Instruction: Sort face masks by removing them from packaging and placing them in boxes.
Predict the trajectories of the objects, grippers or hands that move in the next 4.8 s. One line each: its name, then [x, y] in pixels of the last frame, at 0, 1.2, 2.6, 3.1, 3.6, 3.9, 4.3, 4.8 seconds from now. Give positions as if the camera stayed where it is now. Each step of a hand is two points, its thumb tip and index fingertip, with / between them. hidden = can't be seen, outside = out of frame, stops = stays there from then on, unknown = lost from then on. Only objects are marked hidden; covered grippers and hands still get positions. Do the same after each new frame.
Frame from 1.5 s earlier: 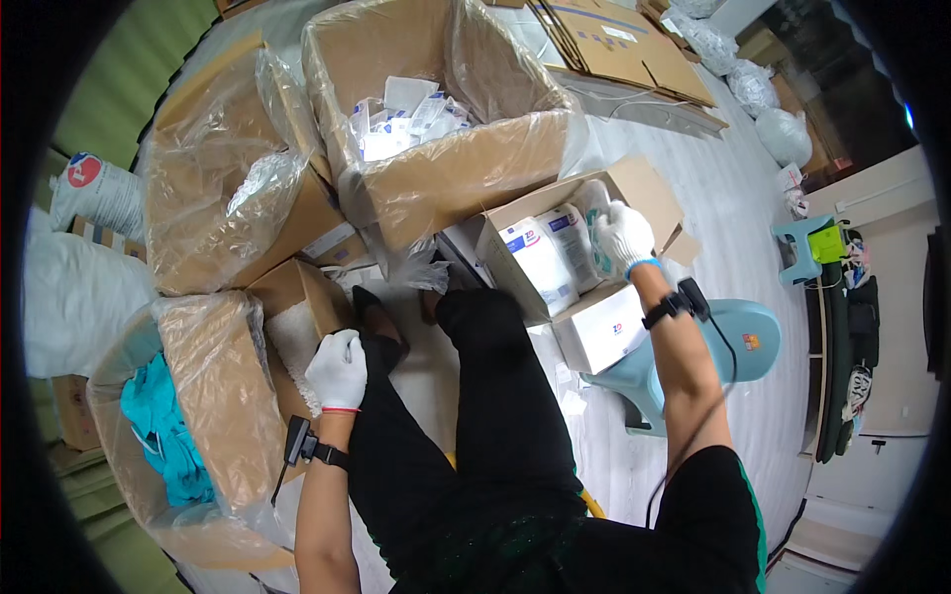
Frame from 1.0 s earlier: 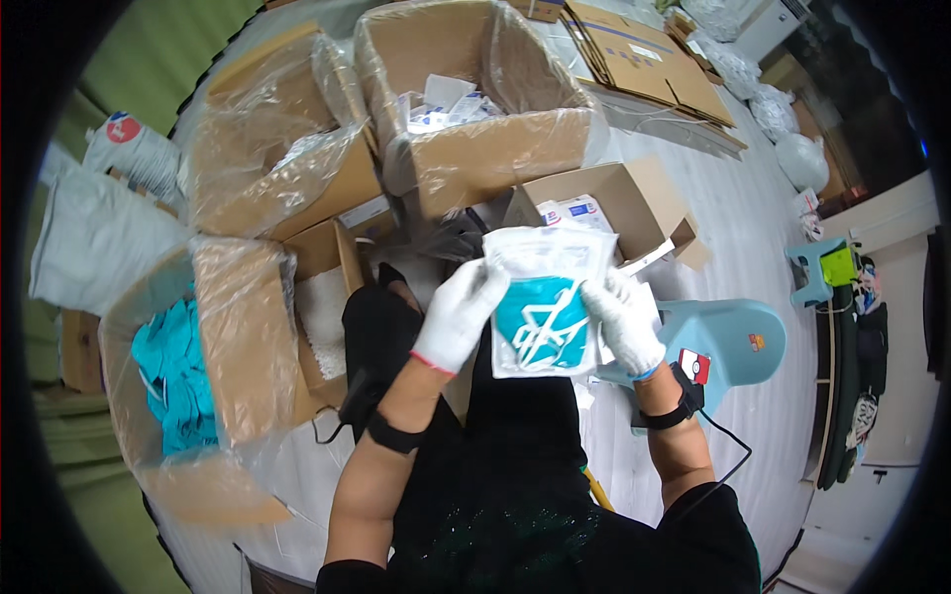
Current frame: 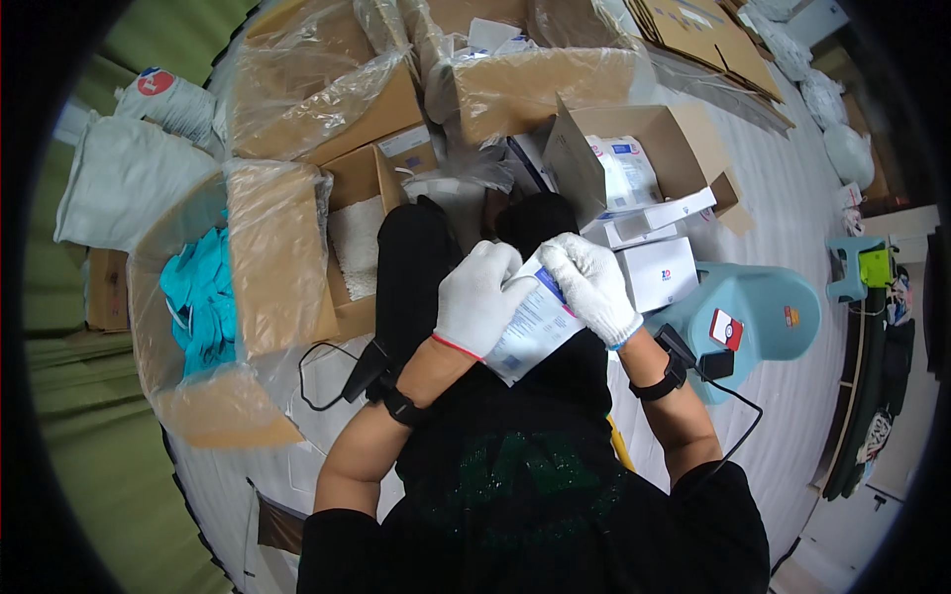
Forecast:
white printed mask packets: [529, 321] [517, 308] [522, 235] [504, 261] [509, 275] [495, 291] [493, 277] [459, 257]
teal folded face mask: hidden hidden hidden hidden [484, 301] [487, 300] [344, 219] [381, 367]
left hand: [530, 281]/[513, 272] [571, 366]/[576, 355] [458, 281]/[455, 280] [438, 278]/[447, 275] [458, 262]/[460, 243] [470, 286]/[472, 265] [304, 239]/[303, 232] [414, 304]/[425, 286]
right hand: [549, 254]/[543, 261] [544, 242]/[547, 259] [587, 227]/[549, 218] [534, 319]/[513, 292] [532, 330]/[523, 286] [528, 324]/[532, 297] [546, 292]/[553, 289] [535, 287]/[534, 272]

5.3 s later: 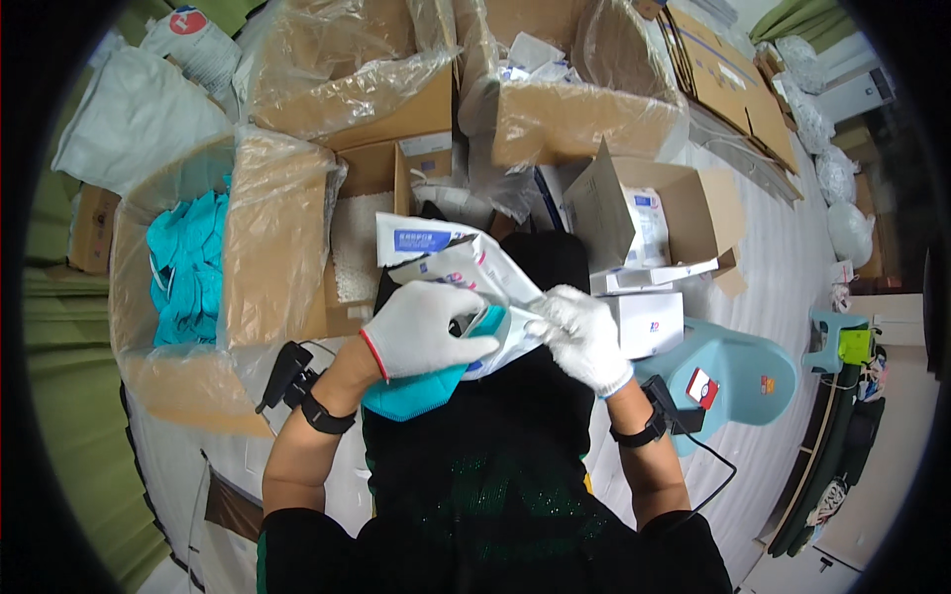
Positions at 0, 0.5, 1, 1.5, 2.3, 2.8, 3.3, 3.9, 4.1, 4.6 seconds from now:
white printed mask packets: [478, 282] [577, 116] hidden hidden hidden hidden hidden hidden hidden hidden
teal folded face mask: [415, 389] [266, 321] [306, 311] [381, 286] [421, 237] [380, 267] [424, 251] [454, 275] [485, 260] [420, 281]
teal folded face mask: [484, 322] [288, 225] [338, 225] [388, 273] [427, 232] [386, 264] [428, 248] [458, 271] [489, 256] [425, 277]
bunch of white elastic mask straps: hidden [300, 299] [336, 308] [406, 256] [420, 304] [429, 332] [439, 275] [480, 365] [463, 329] [543, 348]
left hand: [488, 341]/[482, 318] [232, 241]/[251, 231] [282, 225]/[309, 221] [321, 218]/[357, 227] [397, 201]/[403, 207] [375, 239]/[376, 248] [422, 223]/[408, 236] [474, 289]/[491, 275] [411, 261]/[440, 262] [380, 237]/[389, 246]
right hand: [533, 325]/[535, 312] [644, 136]/[660, 91] [376, 256]/[368, 203] [410, 343]/[405, 279] [414, 277]/[412, 303] [482, 357]/[488, 390] [458, 277]/[447, 306] [484, 286]/[485, 265] [499, 269]/[497, 248] [408, 319]/[403, 329]

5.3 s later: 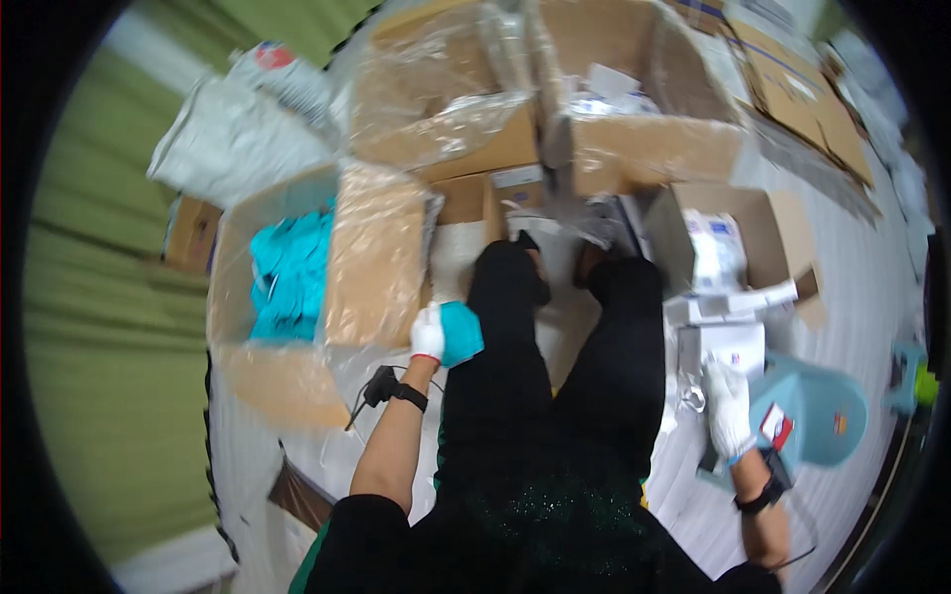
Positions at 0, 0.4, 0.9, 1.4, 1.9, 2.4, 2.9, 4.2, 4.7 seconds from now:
teal folded face mask: [456, 334] [325, 287] hidden hidden hidden hidden hidden hidden hidden
teal folded face mask: [459, 331] [326, 282] hidden hidden hidden hidden hidden hidden hidden
bunch of white elastic mask straps: [695, 392] [674, 396] [663, 357] [684, 354] [680, 362] [683, 350] [611, 368] [665, 337] [669, 338]
left hand: [441, 302]/[442, 304] [303, 286]/[297, 286] [568, 338]/[571, 276] [645, 361]/[659, 361] [651, 351]/[661, 355] [625, 370]/[618, 388] [594, 383]/[590, 395] [579, 320]/[594, 311] [632, 353]/[656, 372]
right hand: [708, 365]/[698, 389] [680, 359]/[673, 379] [729, 290]/[718, 328] [743, 292]/[730, 323] [732, 307]/[722, 332] [736, 304]/[721, 317] [630, 343]/[617, 354] [705, 268]/[704, 291] [707, 273]/[705, 289]

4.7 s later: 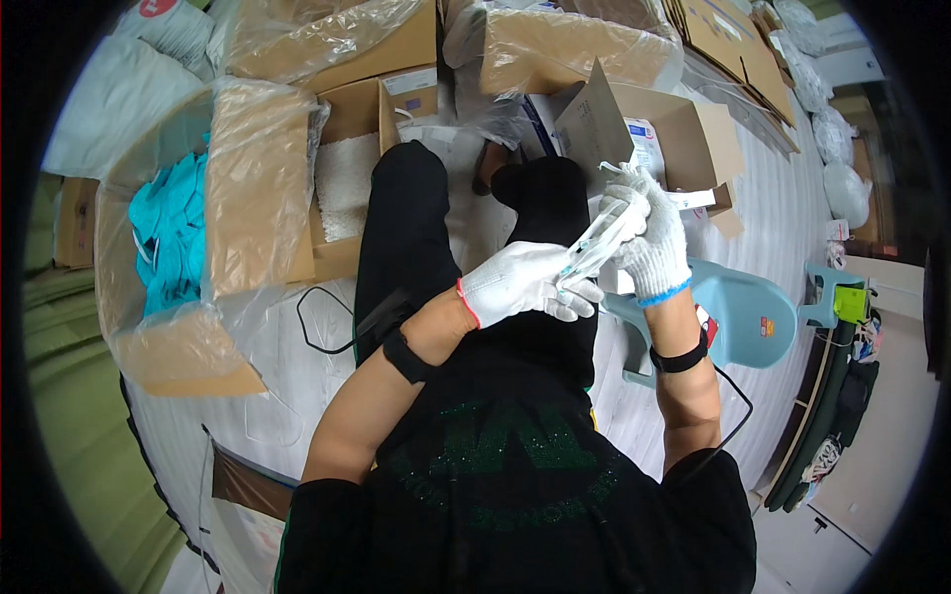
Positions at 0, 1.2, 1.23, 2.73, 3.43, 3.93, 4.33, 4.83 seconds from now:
bunch of white elastic mask straps: [603, 233] [585, 225] [586, 225] [558, 235] [537, 244] [546, 271] [519, 388] [539, 352]
left hand: [566, 251]/[592, 270] [573, 284]/[567, 276] [571, 282]/[566, 276] [535, 269]/[529, 278] [536, 264]/[542, 278] [535, 303]/[517, 328] [515, 408]/[509, 409] [525, 383]/[508, 390]
right hand: [639, 167]/[639, 181] [624, 192]/[619, 197] [625, 193]/[620, 199] [608, 196]/[589, 210] [559, 210]/[543, 222] [563, 237]/[555, 245] [546, 397]/[536, 390] [558, 375]/[569, 359]

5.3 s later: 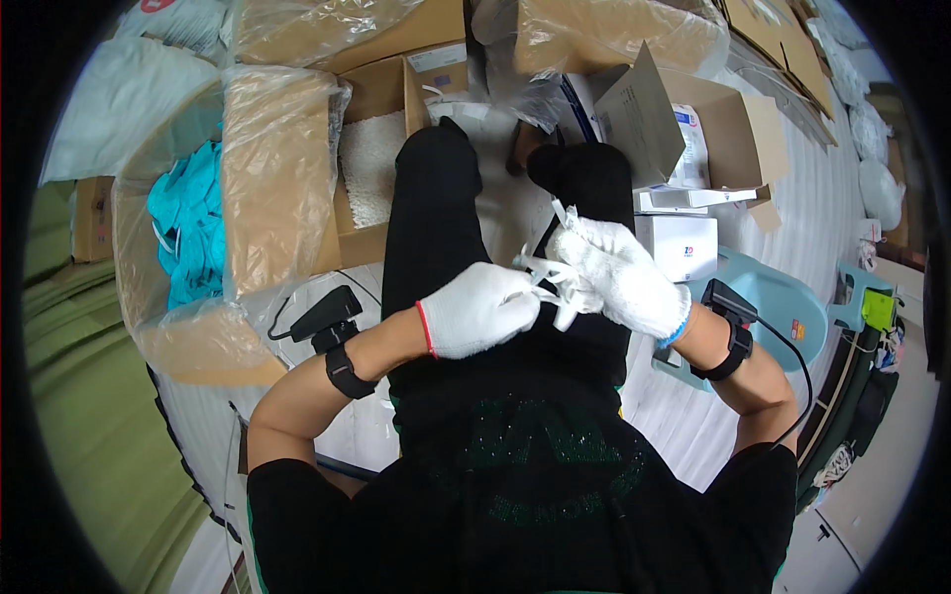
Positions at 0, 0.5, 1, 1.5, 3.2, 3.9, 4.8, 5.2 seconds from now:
bunch of white elastic mask straps: [551, 276] [572, 247] [580, 241] [601, 240] [449, 181] outside outside hidden
left hand: [532, 300]/[519, 328] [541, 292]/[539, 320] [546, 304]/[559, 310] [561, 290]/[550, 311] [464, 166]/[479, 171] outside outside [404, 43]/[394, 58]
right hand: [573, 241]/[562, 270] [606, 191]/[594, 202] [602, 202]/[588, 197] [630, 182]/[629, 193] [512, 260]/[494, 227] [593, 246]/[588, 247] [590, 241]/[586, 243] [584, 242]/[581, 237]

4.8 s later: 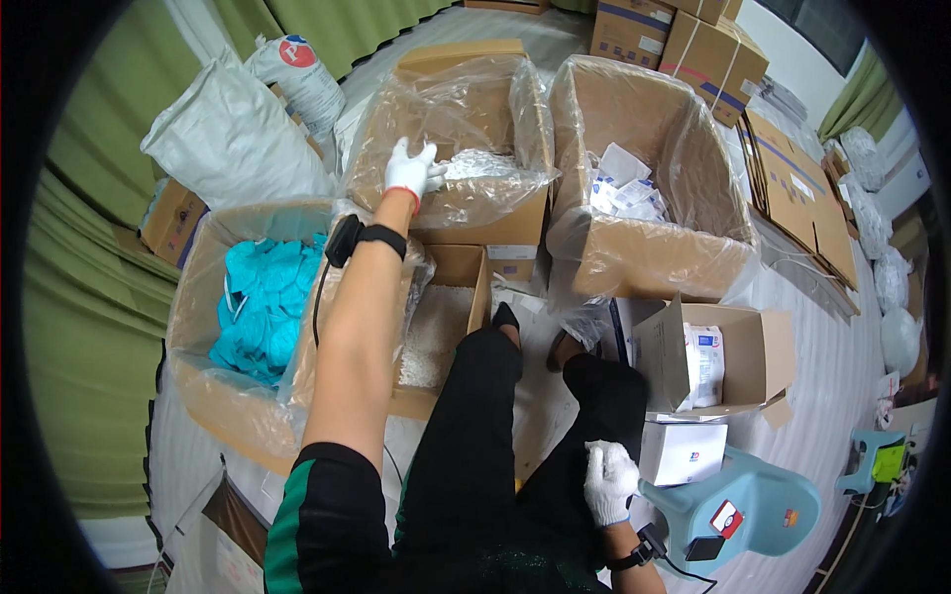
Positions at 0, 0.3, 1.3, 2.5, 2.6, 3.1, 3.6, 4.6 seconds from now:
white printed mask packets: hidden hidden [710, 338] [669, 405] [649, 415] [519, 424] [528, 496] [525, 491]
white printed mask packets: hidden hidden hidden [697, 419] [676, 426] [728, 354] stops
left hand: [427, 154]/[424, 148] [483, 238]/[472, 249] [513, 336]/[503, 342] [668, 415]/[671, 391] [653, 413]/[651, 397] [526, 416]/[523, 400] [551, 470]/[547, 452] [541, 464]/[526, 452]
right hand: [597, 449]/[593, 450] [592, 450]/[590, 445] [697, 332]/[690, 333] [718, 403]/[710, 395] [698, 404]/[691, 402] [756, 371]/[768, 366] [570, 456]/[572, 456] [562, 446]/[562, 446]

